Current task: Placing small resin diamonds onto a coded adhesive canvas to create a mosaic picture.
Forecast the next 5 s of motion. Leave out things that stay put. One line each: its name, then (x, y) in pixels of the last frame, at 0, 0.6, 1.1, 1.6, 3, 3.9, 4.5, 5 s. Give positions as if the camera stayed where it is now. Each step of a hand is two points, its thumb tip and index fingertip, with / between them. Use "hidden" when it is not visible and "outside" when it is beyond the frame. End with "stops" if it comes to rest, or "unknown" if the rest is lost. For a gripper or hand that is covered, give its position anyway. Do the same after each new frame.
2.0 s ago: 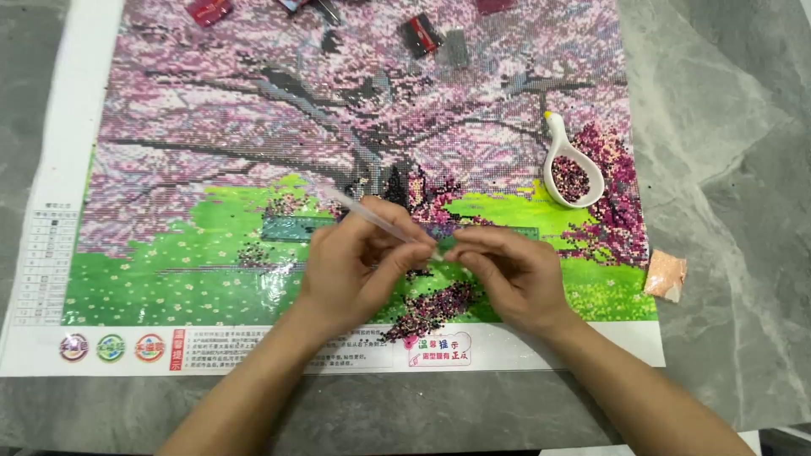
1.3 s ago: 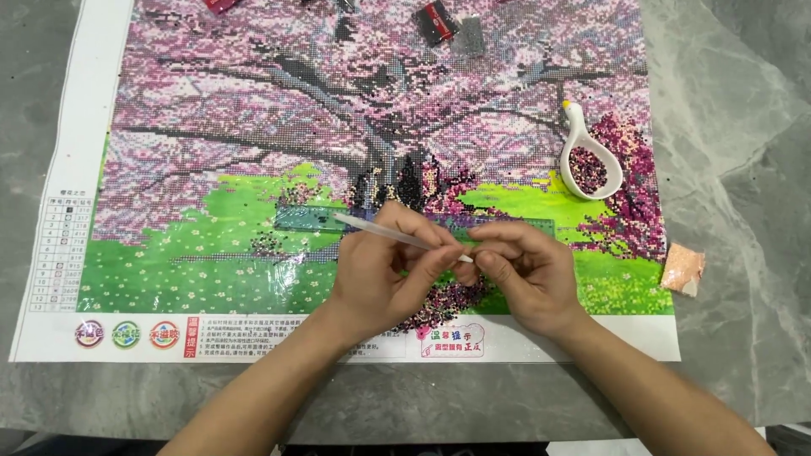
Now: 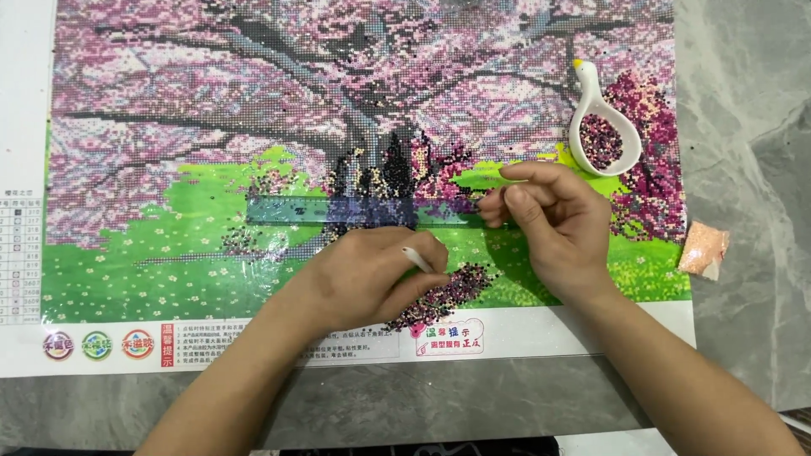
translucent white diamond painting pen: (419, 262) (428, 259) (427, 257) (409, 240) (408, 234) (430, 254) (432, 257) (391, 213)
left hand: (450, 275)/(438, 272) (452, 271)/(445, 269) (452, 272)/(446, 269) (447, 267)/(446, 255) (443, 256)/(442, 248) (452, 273)/(450, 269) (454, 272)/(450, 269) (444, 246)/(436, 235)
right hand: (513, 189)/(504, 170) (505, 190)/(496, 175) (503, 192)/(493, 177) (501, 194)/(492, 178) (499, 195)/(485, 181) (490, 202)/(483, 185) (488, 201)/(483, 184) (482, 204)/(473, 193)

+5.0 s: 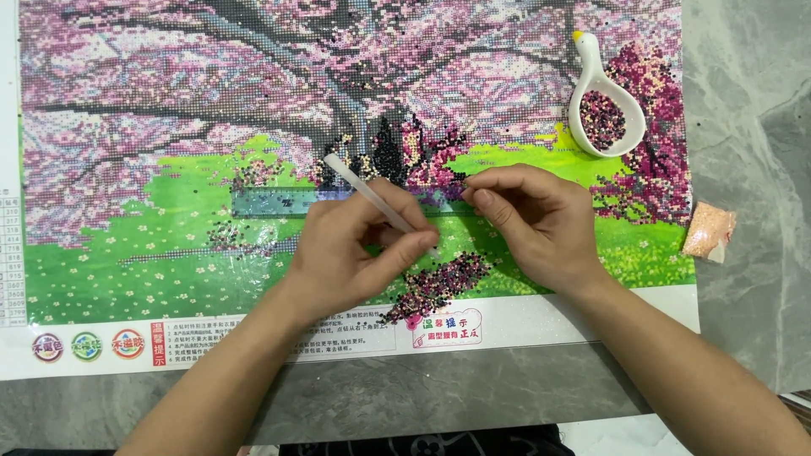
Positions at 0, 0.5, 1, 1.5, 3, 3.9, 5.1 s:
translucent white diamond painting pen: (380, 203) (368, 201) (410, 235) (418, 239) (398, 220) (364, 204) (402, 72)
left hand: (437, 235)/(428, 224) (414, 237)/(407, 220) (439, 254)/(431, 240) (442, 254)/(431, 245) (437, 251)/(428, 235) (402, 244)/(399, 220) (450, 104)/(448, 93)
right hand: (477, 189)/(468, 178) (466, 202)/(464, 193) (462, 205)/(459, 195) (462, 205)/(459, 195) (460, 207)/(458, 197) (456, 213)/(458, 204) (475, 195)/(476, 189)

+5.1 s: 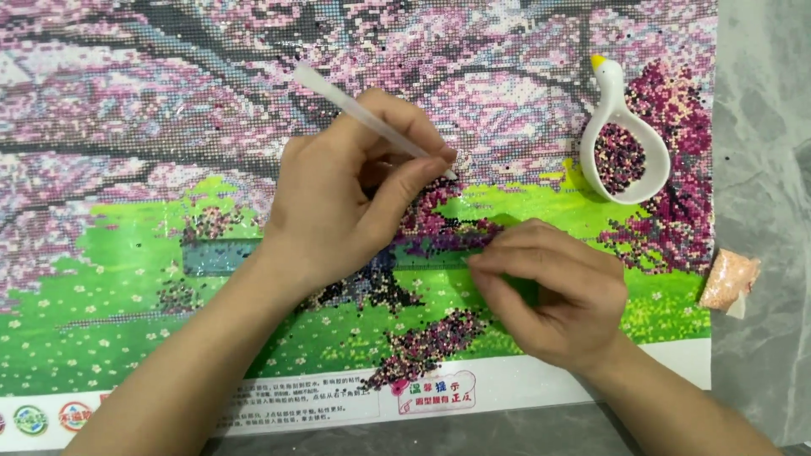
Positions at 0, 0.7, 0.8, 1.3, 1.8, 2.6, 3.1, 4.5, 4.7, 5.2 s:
translucent white diamond painting pen: (376, 123) (394, 126) (389, 124) (357, 139) (388, 160) (437, 198) (413, 174) (405, 127) (405, 127) (352, 93)
left hand: (439, 162)/(436, 151) (444, 155)/(443, 142) (445, 153)/(441, 141) (430, 158)/(426, 147) (454, 192)/(456, 179) (470, 227)/(478, 211) (463, 205)/(467, 186) (447, 159)/(449, 142) (450, 161)/(449, 146) (432, 128)/(419, 119)
right hand: (469, 266)/(470, 261) (491, 445)/(487, 452) (492, 444)/(485, 453) (461, 373)/(482, 388) (513, 254)/(527, 267) (550, 218)/(554, 230) (556, 211)/(553, 213) (529, 203)/(520, 198) stops

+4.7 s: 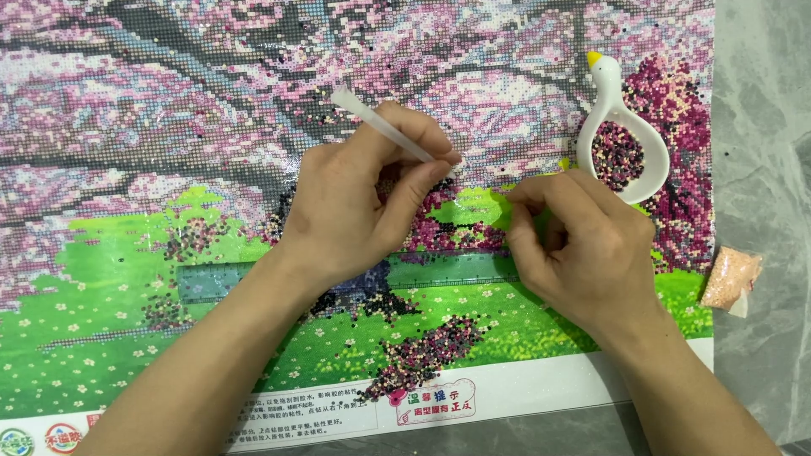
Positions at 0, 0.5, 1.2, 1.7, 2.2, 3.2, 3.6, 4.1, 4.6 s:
translucent white diamond painting pen: (394, 132) (336, 98) (338, 106) (362, 112) (354, 104) (323, 97) (332, 97) (348, 96) (361, 103)
left hand: (443, 166)/(441, 151) (422, 132)/(408, 123) (419, 137)/(404, 132) (410, 151)/(409, 141) (426, 164)/(418, 148) (429, 181)/(375, 153) (440, 183)/(382, 155) (434, 164)/(389, 149) (420, 160)/(397, 145)

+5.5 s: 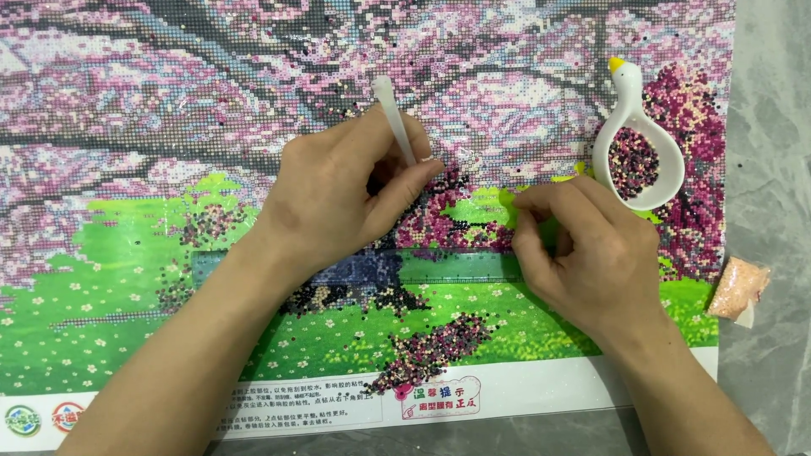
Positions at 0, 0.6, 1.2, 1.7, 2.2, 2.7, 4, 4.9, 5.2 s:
translucent white diamond painting pen: (398, 127) (408, 137) (284, 193) (371, 330) (365, 337) (365, 321) (328, 315) (425, 309) (403, 296)
left hand: (433, 166)/(421, 154) (435, 168)/(421, 164) (442, 258)/(425, 249) (469, 375)/(455, 360) (459, 369)/(441, 344) (440, 341)/(411, 327) (423, 346)/(399, 328) (452, 347)/(429, 339) (450, 352)/(426, 335)
right hand: (525, 209)/(521, 207) (525, 207)/(520, 205) (516, 247)/(506, 265) (480, 359)/(490, 320) (484, 355)/(492, 296) (480, 361)/(488, 299) (506, 310)/(484, 291) (518, 241)/(496, 227) (517, 239)/(494, 226)

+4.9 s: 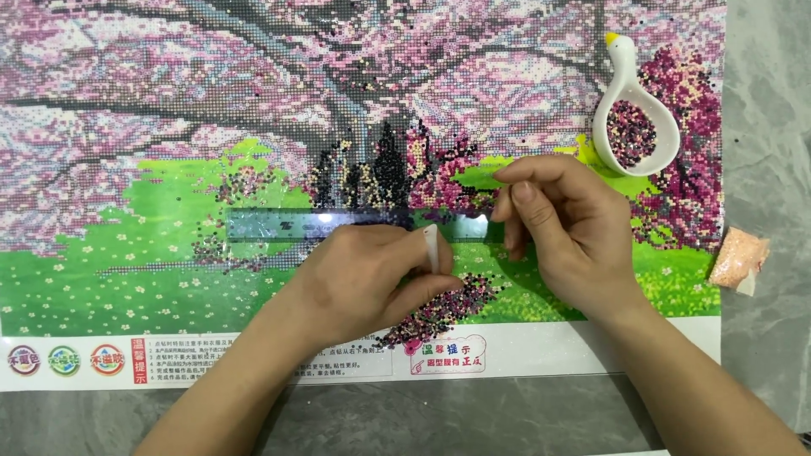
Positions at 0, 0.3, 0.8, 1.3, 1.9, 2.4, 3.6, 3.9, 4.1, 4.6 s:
translucent white diamond painting pen: (433, 251) (414, 237) (431, 248) (436, 254) (421, 248) (374, 232) (407, 62) (409, 65) (412, 61) (436, 67)
left hand: (457, 285)/(437, 277) (456, 286)/(434, 272) (456, 284)/(438, 274) (454, 284)/(435, 277) (458, 285)/(436, 276) (444, 294)/(426, 276) (460, 77)/(436, 80) (461, 92)/(441, 91) (468, 99)/(445, 96) (479, 104)/(456, 96)
right hand: (519, 188)/(499, 178) (518, 187)/(497, 177) (516, 189)/(496, 179) (515, 186)/(494, 180) (516, 187)/(493, 179) (512, 194)/(492, 188) (580, 165)/(564, 152) (570, 163)/(555, 150) (570, 160)/(555, 150) (563, 161)/(547, 149)

